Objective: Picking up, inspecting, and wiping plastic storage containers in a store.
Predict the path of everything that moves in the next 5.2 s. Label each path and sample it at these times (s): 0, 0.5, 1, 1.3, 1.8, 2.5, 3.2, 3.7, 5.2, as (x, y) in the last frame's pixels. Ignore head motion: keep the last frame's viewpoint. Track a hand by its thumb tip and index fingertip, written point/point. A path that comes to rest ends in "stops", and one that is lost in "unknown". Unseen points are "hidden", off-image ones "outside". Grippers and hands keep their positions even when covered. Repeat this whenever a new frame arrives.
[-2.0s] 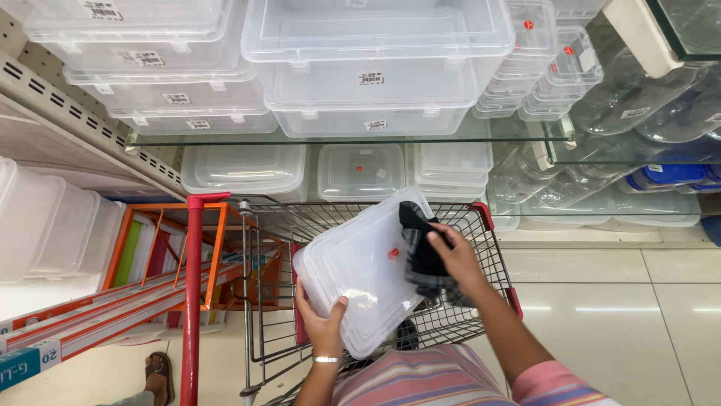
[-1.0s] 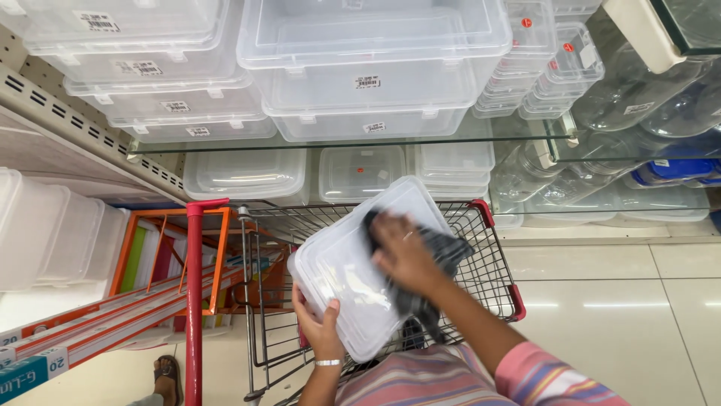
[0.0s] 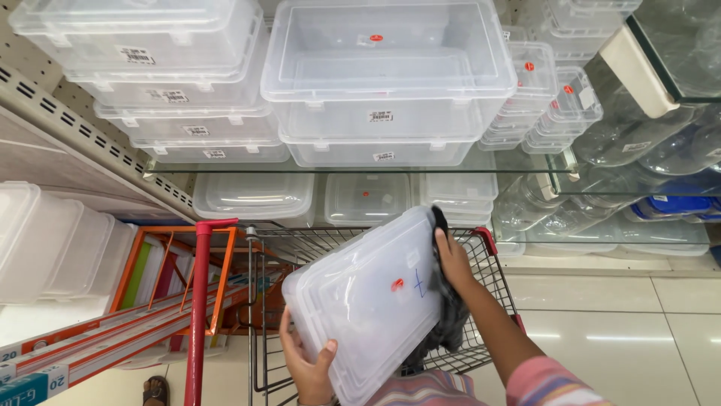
large clear lidded box with blue mark: (366, 302) (342, 259) (406, 85) (406, 58) (383, 53) stops
black and gray plaid cloth: (447, 295) (476, 261) (502, 193) (496, 173) (469, 178) (449, 324) (491, 326) (452, 298) hidden
left hand: (333, 339)/(287, 310) (253, 347)/(242, 319) (212, 131)/(239, 69) (235, 39)/(280, 26) (267, 45)/(259, 21) (412, 318)/(416, 301) (453, 304)/(452, 295) (433, 332)/(456, 315) outside
right hand: (438, 232)/(435, 232) (482, 269)/(470, 249) (576, 137)/(566, 114) (535, 98)/(525, 88) (517, 114)/(517, 100) (507, 296)/(498, 275) (552, 341)/(549, 332) (461, 341)/(466, 316) outside

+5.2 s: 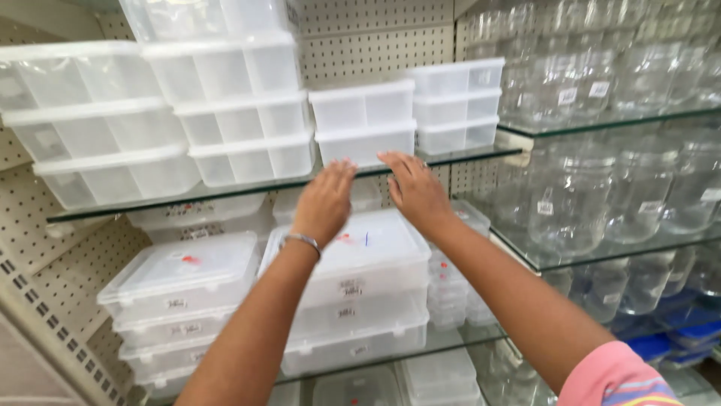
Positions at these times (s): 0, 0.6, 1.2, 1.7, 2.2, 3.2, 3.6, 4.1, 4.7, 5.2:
clear divided lidded container: (363, 107) (351, 97) (350, 93) (353, 61) (399, 342) outside outside outside hidden hidden
clear rectangular lidded container: (366, 145) (366, 145) (366, 145) (366, 145) (366, 145) (366, 145) (366, 145) (366, 145) (366, 145) (345, 137)
left hand: (340, 192)/(351, 164) (298, 107)/(305, 69) (298, 96)/(305, 70) (293, 68)/(289, 80) outside/(307, 398) outside outside (395, 395)/(395, 372) (336, 154)/(346, 121) (346, 166)/(331, 151)
right hand: (391, 181)/(382, 154) (385, 92)/(380, 57) (394, 82)/(390, 62) (406, 79)/(415, 53) unknown

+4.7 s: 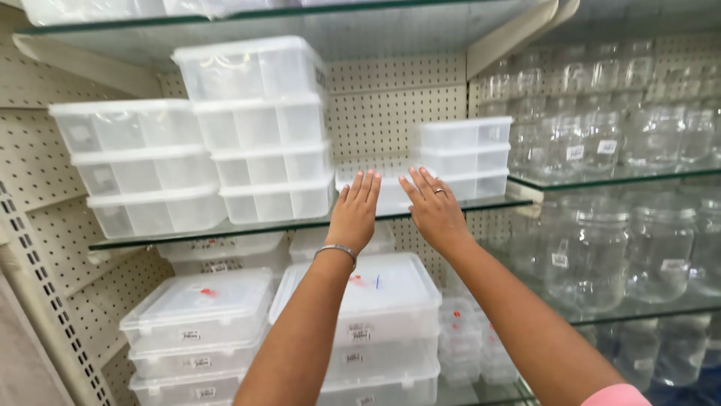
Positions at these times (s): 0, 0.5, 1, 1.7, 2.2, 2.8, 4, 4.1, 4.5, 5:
clear rectangular lidded container: (385, 189) (379, 193) (390, 370) outside outside outside stops
small clear divided container: (463, 133) (463, 133) (463, 133) hidden hidden hidden (462, 130) (469, 107) (510, 190) outside
left hand: (362, 207)/(375, 176) (374, 220)/(360, 205) outside/(315, 389) outside outside outside (439, 141)/(424, 131) (442, 140)/(427, 132) (431, 247)/(400, 206) outside
right hand: (413, 206)/(403, 178) (408, 224)/(409, 206) outside outside outside outside (477, 138)/(487, 124) (484, 136)/(497, 122) (544, 248)/(550, 213) outside

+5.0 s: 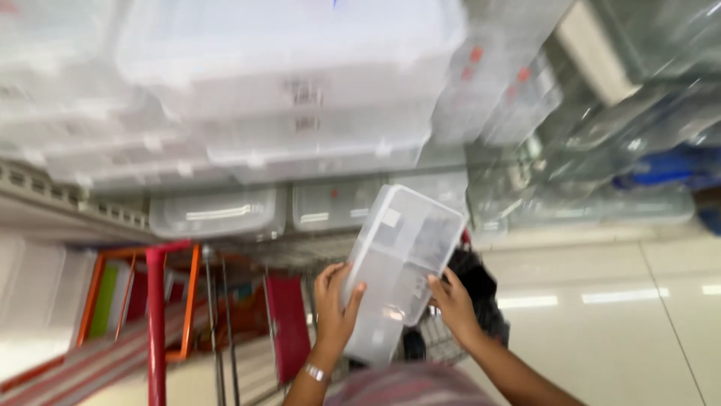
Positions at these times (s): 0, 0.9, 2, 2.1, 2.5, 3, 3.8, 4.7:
small clear divided container: (406, 255) (371, 306) hidden hidden hidden hidden hidden hidden
small clear divided container: hidden hidden outside outside outside hidden (371, 317) (381, 327)
left hand: (362, 286)/(349, 266) (333, 333)/(335, 315) outside outside outside outside (330, 340)/(332, 319) (428, 184)/(447, 159)
right hand: (431, 277)/(432, 263) (394, 327)/(400, 313) outside outside outside (707, 4)/outside (394, 337)/(406, 325) (434, 191)/(448, 161)

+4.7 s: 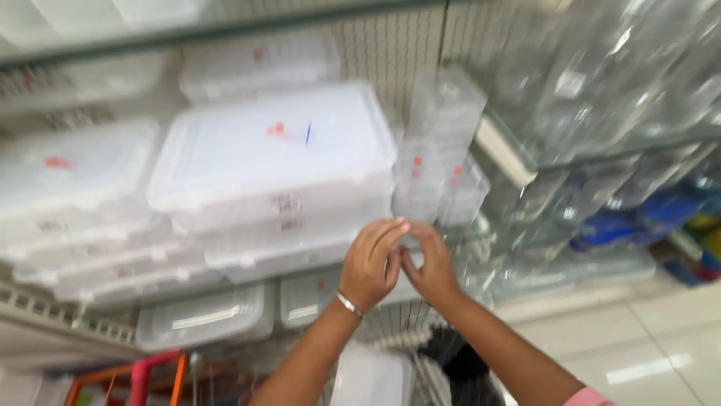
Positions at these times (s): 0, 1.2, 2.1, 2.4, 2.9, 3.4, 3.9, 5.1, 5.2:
black and gray plaid cloth: (460, 367) (460, 367) (460, 367) (460, 367) (433, 345) (433, 333) (460, 265) (313, 96) (311, 84)
small clear divided container: hidden (438, 46) (352, 375) (344, 373) stops
left hand: (391, 246)/(401, 225) (332, 125)/(322, 95) (313, 389)/(313, 376) (322, 382)/(309, 358) (435, 372)/(433, 353) (434, 345)/(433, 341) (458, 302)/(460, 296) outside/(228, 4) outside/(227, 4)
right hand: (401, 252)/(406, 226) (475, 124)/(487, 93) (380, 391)/(386, 378) (383, 380)/(387, 372) (451, 364)/(459, 357) (450, 349)/(444, 345) (505, 280)/(461, 262) (249, 29)/(253, 16) (243, 21)/(245, 16)

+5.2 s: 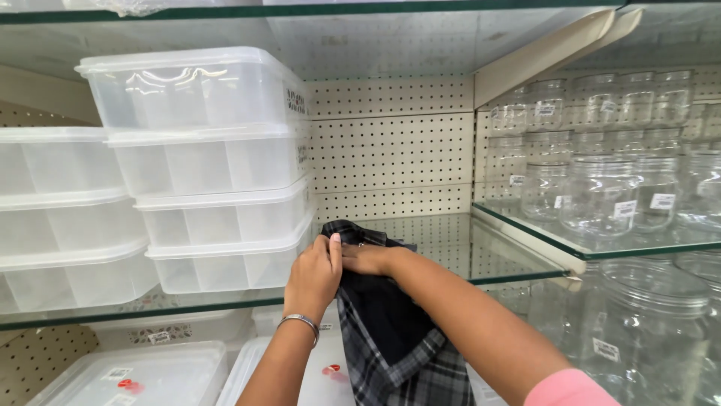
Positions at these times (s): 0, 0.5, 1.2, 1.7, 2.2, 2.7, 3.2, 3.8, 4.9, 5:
black and gray plaid cloth: (392, 321) (408, 298) (483, 283) (442, 315) (460, 351) outside outside outside outside outside
left hand: (336, 237)/(329, 253) (347, 238)/(333, 260) (348, 231)/(338, 254) (346, 230)/(339, 250) (366, 297)/(356, 273) outside outside outside outside outside
right hand: (333, 258)/(331, 249) (357, 241)/(371, 236) (466, 223)/(484, 222) (404, 257)/(410, 250) (462, 296)/(455, 290) outside outside outside outside outside

